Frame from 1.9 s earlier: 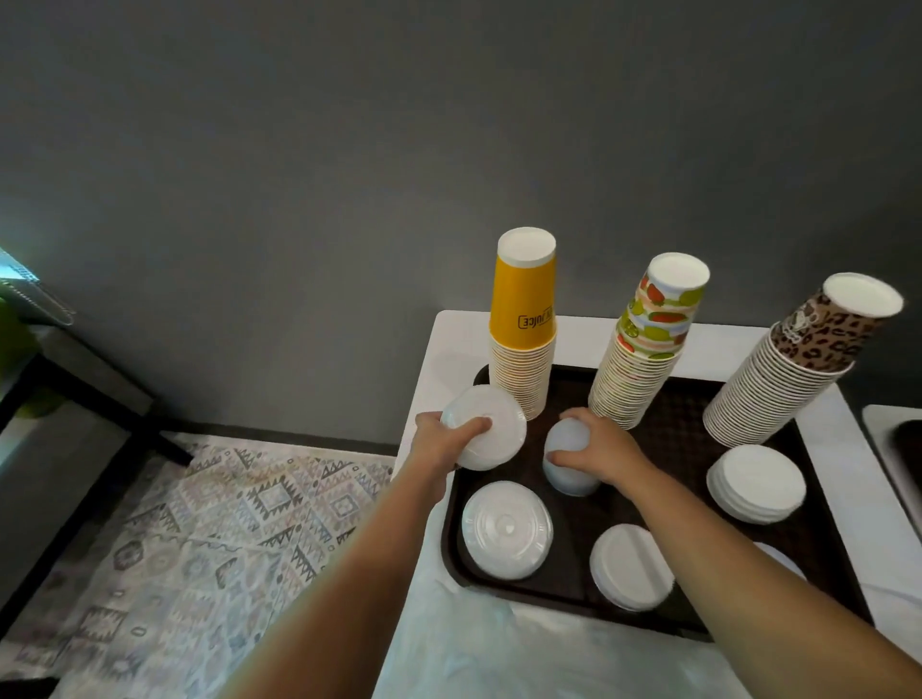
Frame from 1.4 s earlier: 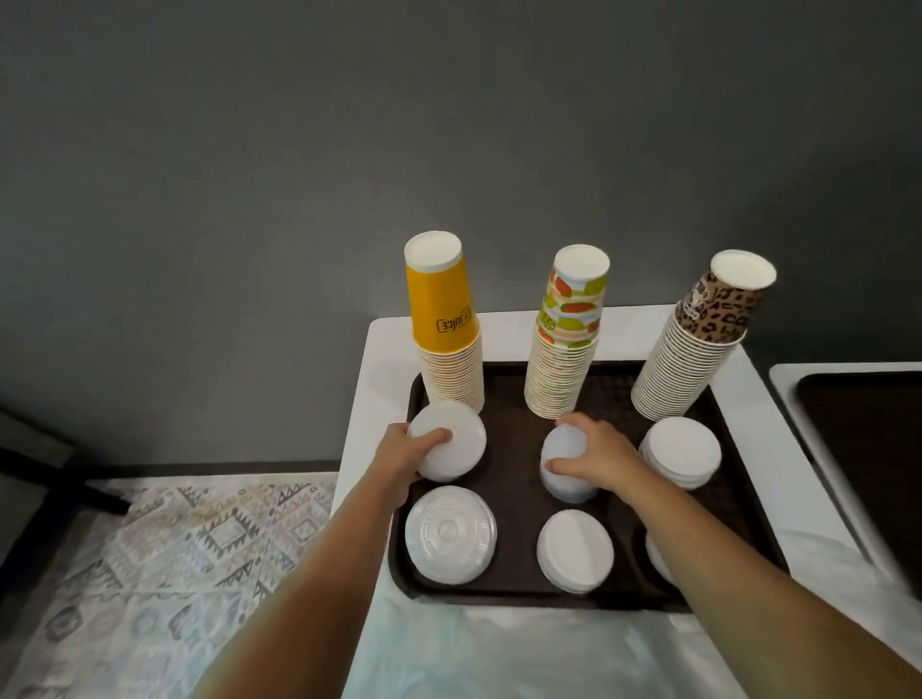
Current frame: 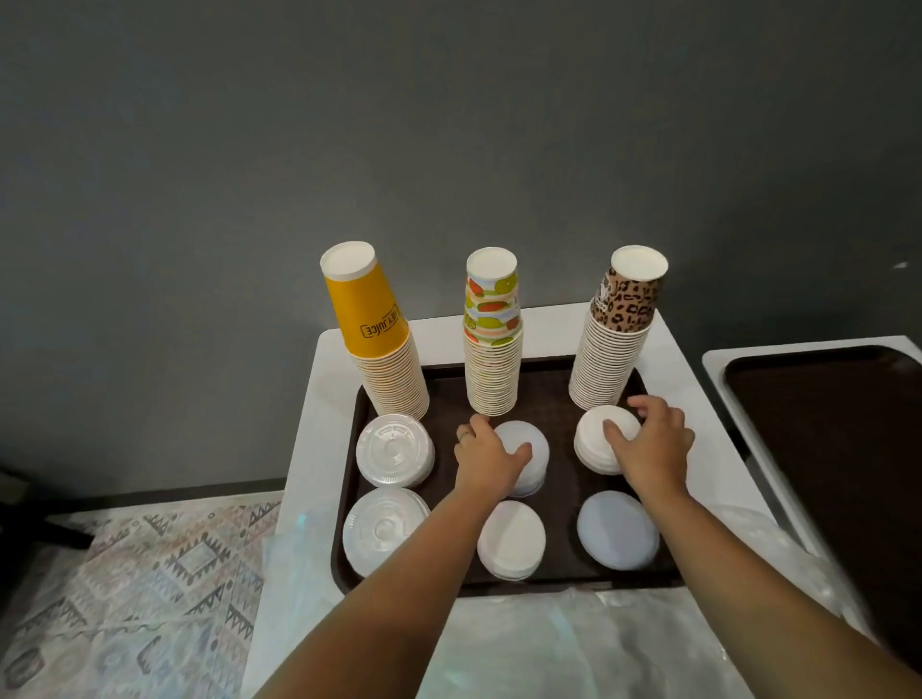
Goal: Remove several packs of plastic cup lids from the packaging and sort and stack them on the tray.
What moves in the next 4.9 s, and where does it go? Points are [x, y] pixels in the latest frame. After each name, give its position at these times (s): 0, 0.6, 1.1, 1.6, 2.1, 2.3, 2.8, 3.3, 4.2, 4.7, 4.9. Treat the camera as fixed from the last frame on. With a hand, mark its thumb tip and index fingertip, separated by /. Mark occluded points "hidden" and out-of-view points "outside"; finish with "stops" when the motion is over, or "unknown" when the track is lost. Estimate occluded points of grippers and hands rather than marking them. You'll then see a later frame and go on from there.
stack of pale blue lids: [521, 457] [525, 458] [536, 451] [600, 446] [609, 452] stops
stack of white lids: [605, 438] [600, 441] [634, 424] [692, 433] [600, 408] [548, 415] [503, 443] [504, 453] stops
left hand: [528, 444]/[483, 417] [534, 454]/[486, 435] [543, 448]/[507, 422] [604, 446]/[569, 420] [541, 394]/[552, 392] [530, 409]/[529, 405] [493, 446]/[476, 429] [474, 454]/[472, 438] [534, 449]/[520, 418] [595, 485]/[574, 475] [598, 489]/[579, 480]
right hand: [607, 425]/[632, 404] [584, 442]/[626, 422] [620, 412]/[651, 405] [701, 424]/[701, 413] [609, 401]/[617, 387] [547, 406]/[558, 396] [502, 436]/[520, 420] [533, 439]/[531, 424] [594, 430]/[565, 411] [664, 479]/[659, 461] [662, 480]/[657, 460]

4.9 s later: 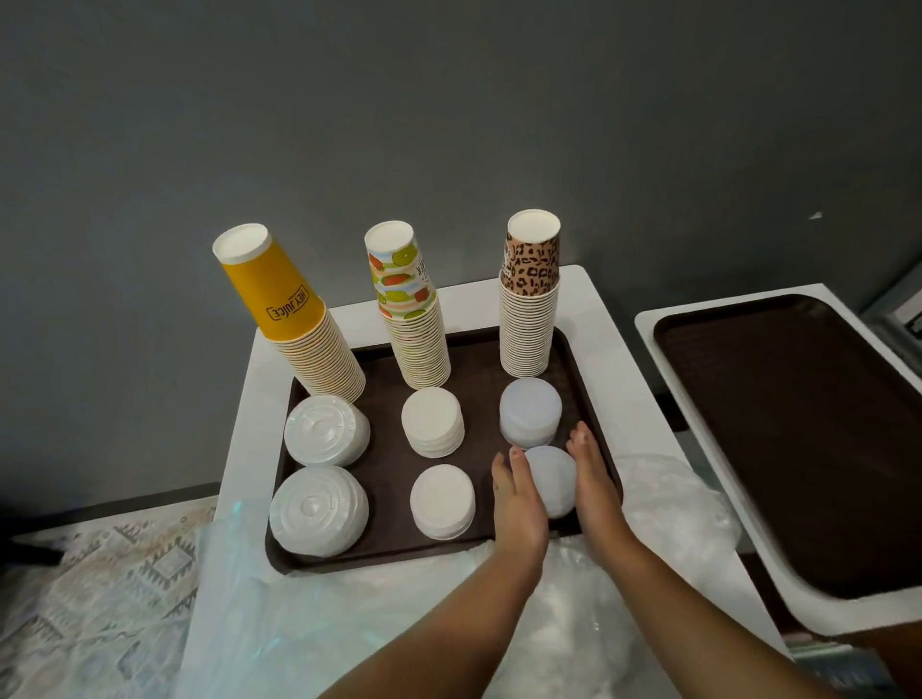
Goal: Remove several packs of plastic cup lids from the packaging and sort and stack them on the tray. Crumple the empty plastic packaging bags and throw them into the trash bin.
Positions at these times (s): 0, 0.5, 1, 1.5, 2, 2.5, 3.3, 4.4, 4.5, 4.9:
thin translucent plastic bag: hidden hidden [467, 633] [467, 633] [433, 595] [425, 395] [467, 275] [475, 358] [484, 338] [517, 289]
left hand: [513, 448]/[503, 442] [512, 454]/[495, 431] [453, 572]/[446, 510] [458, 658]/[438, 542] [430, 603]/[437, 506] [386, 422]/[403, 417] [453, 212]/[470, 181] [451, 339]/[520, 284] [425, 318]/[484, 228] [525, 299]/[451, 196]
right hand: [576, 434]/[577, 417] [582, 419]/[576, 396] [459, 572]/[442, 559] [461, 624]/[446, 574] [431, 539]/[391, 548] [500, 303]/[462, 303] [403, 252]/[413, 217] [489, 305]/[460, 297] [513, 300]/[492, 284] [507, 291]/[502, 231]

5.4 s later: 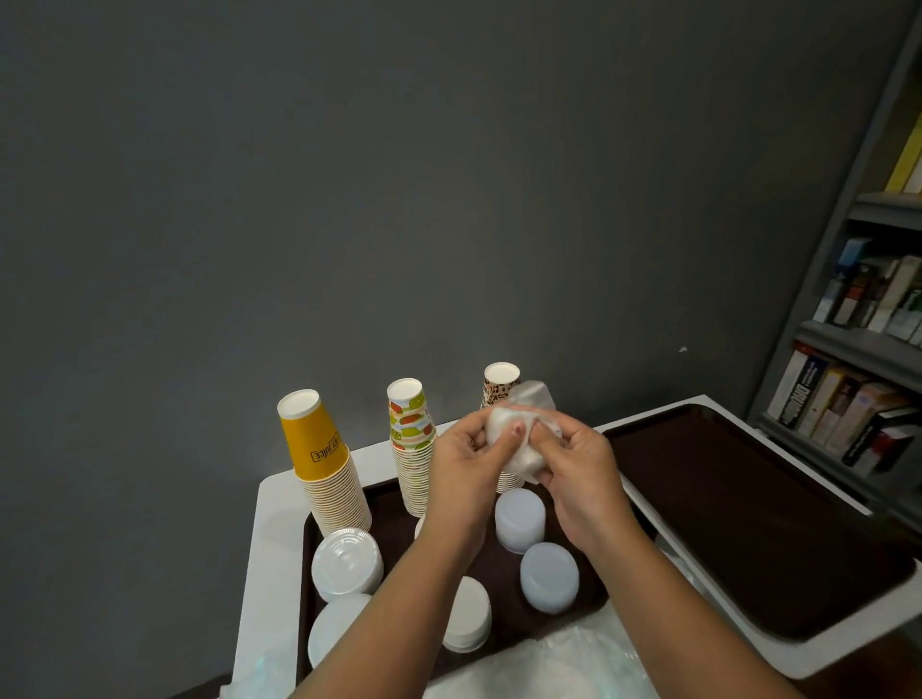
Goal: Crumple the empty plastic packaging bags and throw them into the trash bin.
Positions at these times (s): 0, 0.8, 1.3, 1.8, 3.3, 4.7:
thin translucent plastic bag: [521, 431] [649, 503] [817, 641] outside hidden hidden
thin translucent plastic bag: hidden hidden hidden hidden outside [448, 664]
left hand: [520, 427]/[522, 410] [638, 482]/[649, 468] [817, 626]/[821, 618] outside [573, 601]/[576, 589] [429, 644]/[430, 638]
right hand: [522, 422]/[512, 412] [649, 497]/[660, 459] [822, 641]/[834, 621] outside [588, 629]/[578, 611] [496, 595]/[512, 584]

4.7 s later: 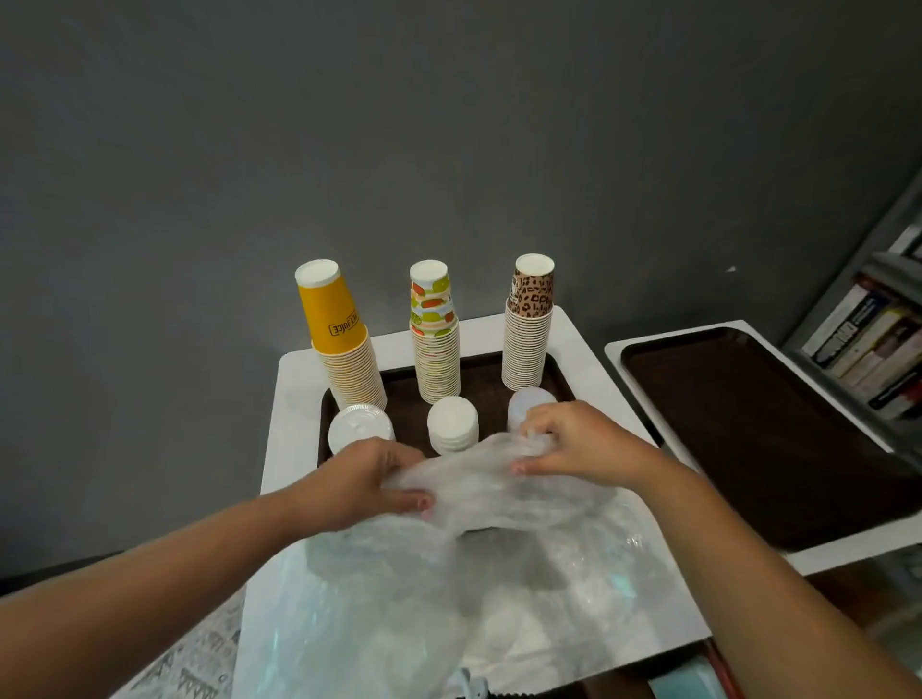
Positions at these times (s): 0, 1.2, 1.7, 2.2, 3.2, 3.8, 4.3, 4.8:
thin translucent plastic bag: [454, 519] [447, 372] [473, 354] [439, 349] [437, 381] [476, 421] [474, 405] [476, 359]
left hand: [436, 502]/[438, 497] [337, 270]/[365, 293] [370, 281]/[407, 299] [365, 317]/[369, 316] [365, 340]/[361, 335] [439, 312]/[465, 279] [459, 325]/[483, 294] [502, 436]/[488, 407]
right hand: [505, 469]/[522, 462] [542, 290]/[544, 315] [524, 317]/[515, 314] [528, 311]/[558, 283] [516, 354]/[515, 351] [435, 388]/[432, 303] [486, 376]/[478, 378] [500, 345]/[486, 329]

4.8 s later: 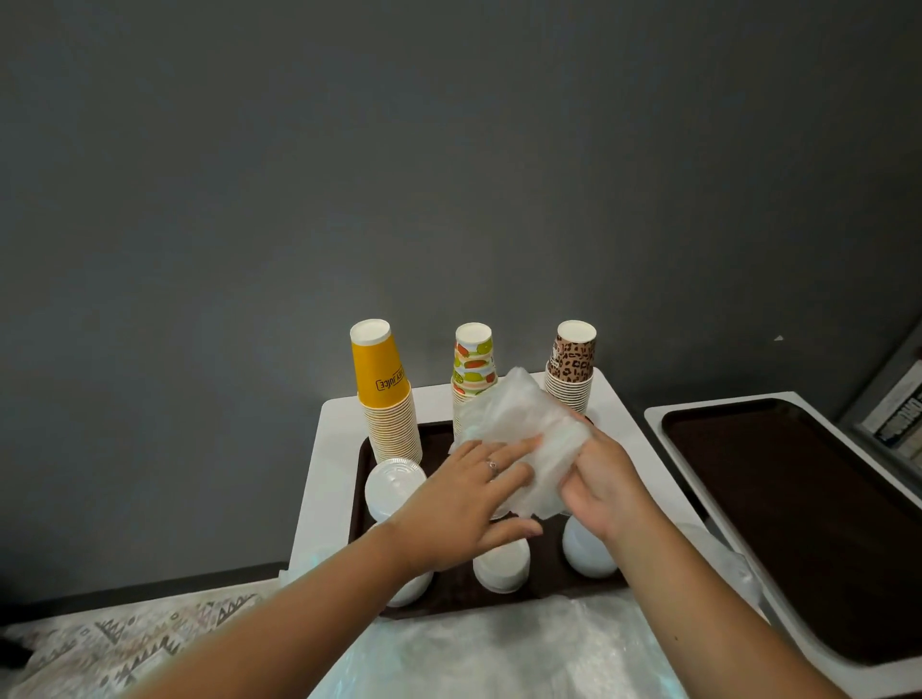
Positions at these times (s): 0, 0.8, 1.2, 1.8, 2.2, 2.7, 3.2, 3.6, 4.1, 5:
thin translucent plastic bag: [521, 432] [493, 407] [521, 416] [505, 424] [501, 437] [510, 459] [544, 461] [580, 452] [560, 466] outside
left hand: [545, 513]/[530, 479] [476, 411]/[485, 398] [482, 395]/[462, 368] [491, 442]/[493, 398] [483, 444]/[481, 401] [488, 437]/[495, 416] [510, 468]/[527, 445] [579, 501]/[576, 464] [564, 484]/[563, 450] outside
right hand: [543, 416]/[529, 400] [505, 424]/[535, 376] [540, 417]/[572, 362] [495, 445]/[524, 350] [509, 453]/[512, 411] [503, 484]/[500, 417] [535, 465]/[517, 441] [570, 444]/[556, 439] [559, 475]/[549, 457] outside

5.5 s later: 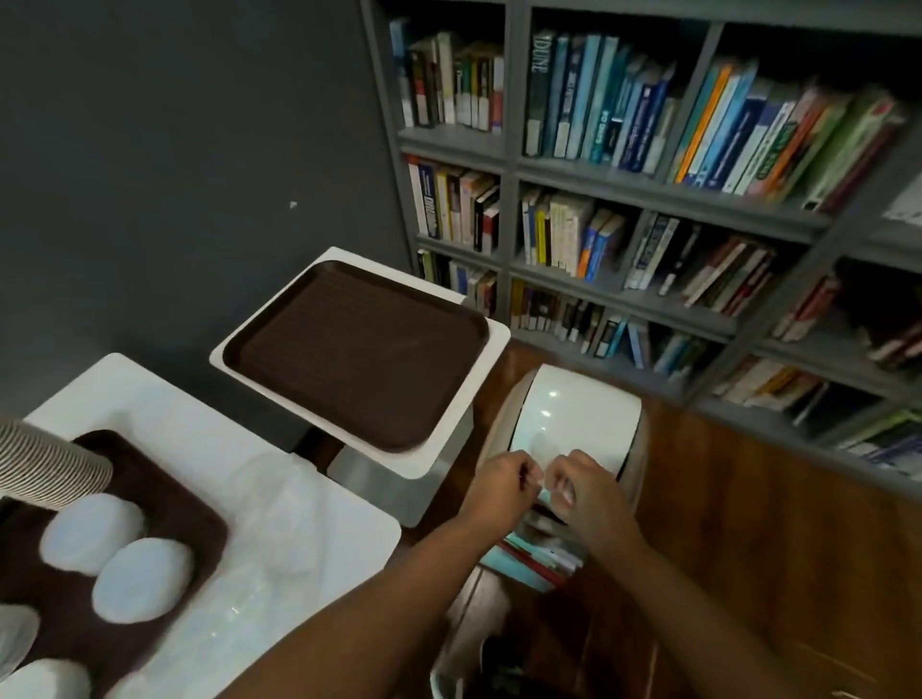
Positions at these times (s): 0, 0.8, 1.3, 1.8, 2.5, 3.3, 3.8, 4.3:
left hand: [535, 479]/[536, 474] [478, 456]/[485, 442] [214, 545]/[224, 522] outside outside outside outside outside
right hand: [553, 493]/[548, 489] [492, 447]/[490, 442] [267, 531]/[262, 531] outside/[122, 680] outside outside outside outside

